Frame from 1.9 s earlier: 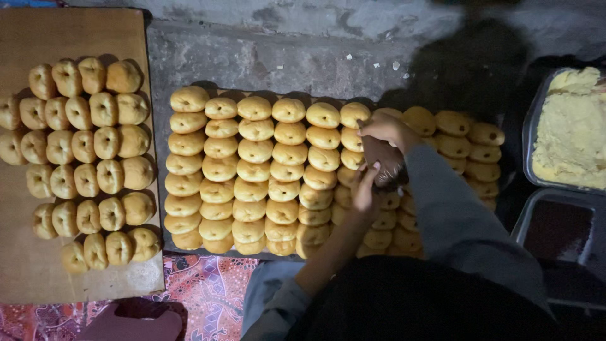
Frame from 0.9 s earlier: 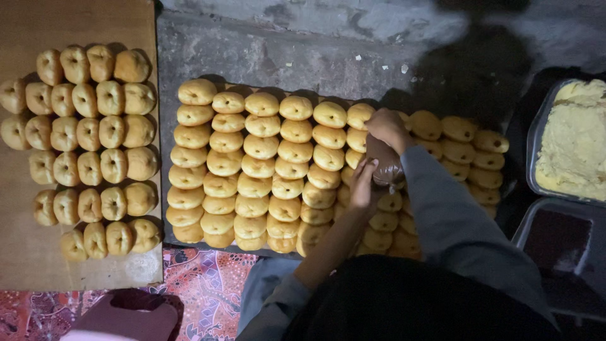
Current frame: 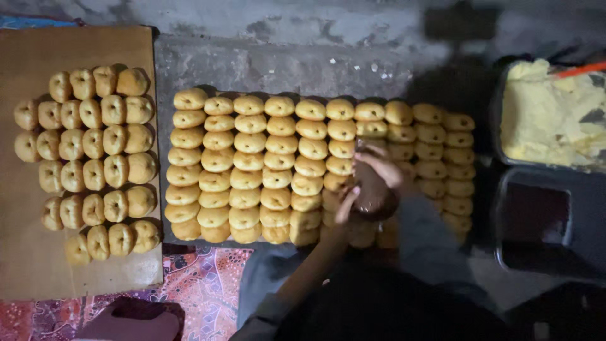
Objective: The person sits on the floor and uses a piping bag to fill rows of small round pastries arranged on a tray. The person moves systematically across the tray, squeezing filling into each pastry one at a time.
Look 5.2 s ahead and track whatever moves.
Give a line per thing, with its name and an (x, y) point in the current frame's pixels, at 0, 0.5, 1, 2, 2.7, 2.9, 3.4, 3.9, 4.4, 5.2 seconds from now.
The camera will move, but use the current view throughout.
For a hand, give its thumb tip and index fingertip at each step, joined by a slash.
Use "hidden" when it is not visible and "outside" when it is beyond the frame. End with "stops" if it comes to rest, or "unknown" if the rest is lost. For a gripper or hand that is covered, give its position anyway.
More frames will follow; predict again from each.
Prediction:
piping bag of chocolate filling: (372, 188) (342, 277) (311, 286) (320, 263) (320, 261) (320, 258) (319, 259) (326, 270) (331, 269) (340, 249)
left hand: (356, 186)/(359, 181) (331, 268)/(344, 264) (310, 295)/(314, 278) (318, 266)/(326, 258) (317, 261)/(325, 251) (315, 257)/(325, 251) (315, 255)/(324, 249) (324, 271)/(329, 261) (332, 279)/(332, 260) (329, 243)/(342, 242)
right hand: (358, 155)/(353, 152) (333, 242)/(328, 238) (310, 267)/(306, 264) (308, 230)/(309, 231) (309, 222)/(310, 224) (313, 212)/(312, 219) (316, 212)/(314, 221) (311, 241)/(314, 239) (317, 237)/(323, 231) (323, 208)/(330, 201)

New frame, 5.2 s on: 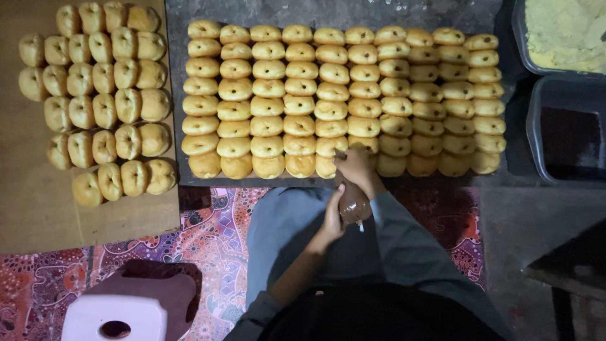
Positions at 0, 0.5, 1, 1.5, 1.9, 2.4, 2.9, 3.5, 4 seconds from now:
piping bag of chocolate filling: (351, 199) (352, 199) (354, 201) (360, 195) (361, 179) (360, 175) (354, 179) (361, 173) (370, 166)
left hand: (341, 187)/(353, 189) (338, 185)/(351, 185) (342, 187)/(355, 188) (361, 187)/(366, 184) (354, 165)/(363, 166) (352, 164)/(360, 163) (339, 163)/(355, 168) (353, 161)/(366, 164) (363, 159)/(370, 154)
right hand: (332, 160)/(339, 155) (336, 158)/(343, 161) (340, 155)/(344, 161) (338, 160)/(346, 150) (339, 146)/(342, 141) (341, 144)/(346, 142) (344, 136)/(345, 138) (340, 134)/(348, 135) (344, 136)/(350, 134)

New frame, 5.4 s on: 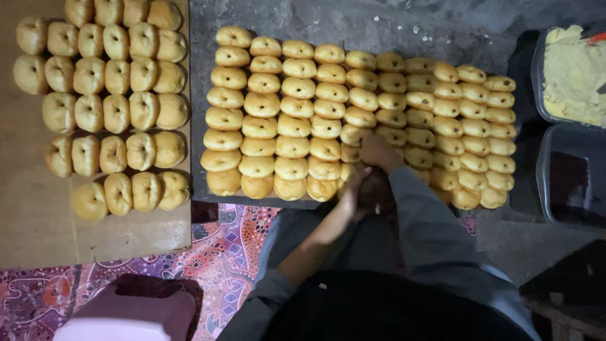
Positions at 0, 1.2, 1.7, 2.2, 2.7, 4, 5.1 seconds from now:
piping bag of chocolate filling: (375, 183) (384, 182) (380, 184) (379, 187) (381, 186) (383, 158) (385, 160)
left hand: (367, 172)/(371, 172) (383, 183)/(381, 175) (375, 176)/(383, 177) (373, 176)/(384, 178) (376, 177)/(385, 176) (378, 146)/(397, 147) (378, 145)/(394, 149)
right hand: (365, 151)/(368, 149) (361, 147)/(366, 147) (358, 153)/(363, 153) (358, 154)/(368, 153) (360, 149)/(368, 149) (359, 130)/(364, 126) (362, 122)/(369, 124)

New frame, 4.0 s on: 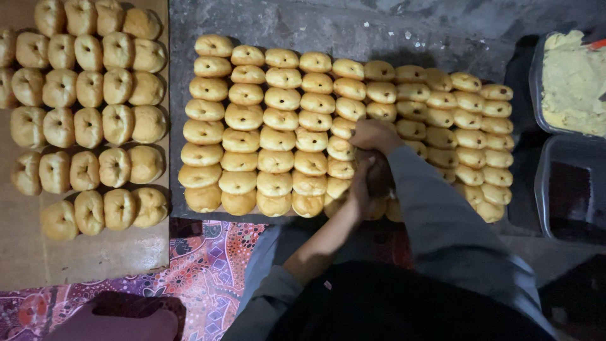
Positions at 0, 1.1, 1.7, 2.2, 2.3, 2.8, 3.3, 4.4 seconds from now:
piping bag of chocolate filling: (377, 170) (379, 171) (389, 167) (394, 163) (392, 162) (389, 160) (389, 157) (384, 153)
left hand: (372, 159)/(391, 159) (371, 158)/(388, 161) (386, 168)/(383, 152) (403, 173)/(398, 153) (386, 155)/(397, 151) (383, 145)/(393, 144) (379, 146)/(390, 141) (377, 139)/(391, 138)
right hand: (353, 140)/(358, 136) (355, 131)/(363, 133) (363, 138)/(365, 138) (360, 136)/(362, 137) (358, 135)/(365, 133) (357, 134)/(360, 132) (358, 131)/(365, 127) (359, 120)/(365, 122)

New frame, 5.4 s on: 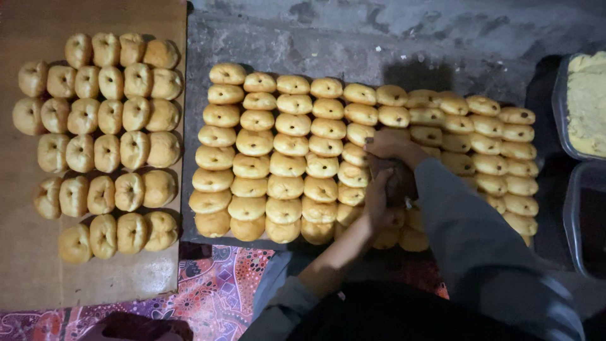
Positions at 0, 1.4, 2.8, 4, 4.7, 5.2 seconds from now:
piping bag of chocolate filling: (395, 179) (382, 209) outside (396, 191) (370, 180) (365, 171)
left hand: (388, 170)/(398, 167) (396, 219)/(386, 201) outside (411, 208)/(386, 185) (387, 178)/(367, 176) (374, 164)/(363, 163)
right hand: (366, 147)/(373, 144) (368, 172)/(364, 170) (393, 312)/(385, 298) (382, 159)/(376, 151) (345, 161)/(344, 158) (344, 142)/(346, 148)

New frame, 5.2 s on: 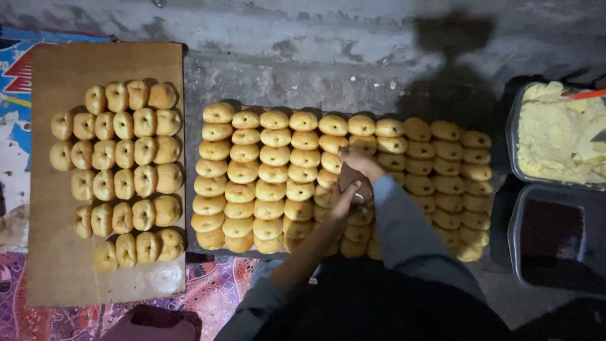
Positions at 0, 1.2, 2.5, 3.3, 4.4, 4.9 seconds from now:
piping bag of chocolate filling: (354, 181) (362, 184) (357, 169) (364, 203) (318, 286) (313, 298)
left hand: (358, 182)/(350, 176) (369, 191)/(360, 183) (352, 170)/(352, 167) (368, 229)/(357, 209) (325, 299)/(325, 288) (316, 313)/(321, 298)
right hand: (337, 150)/(340, 154) (340, 157)/(342, 156) (341, 138)/(344, 136) (351, 174)/(345, 172) (314, 258)/(313, 250) (309, 255)/(309, 256)

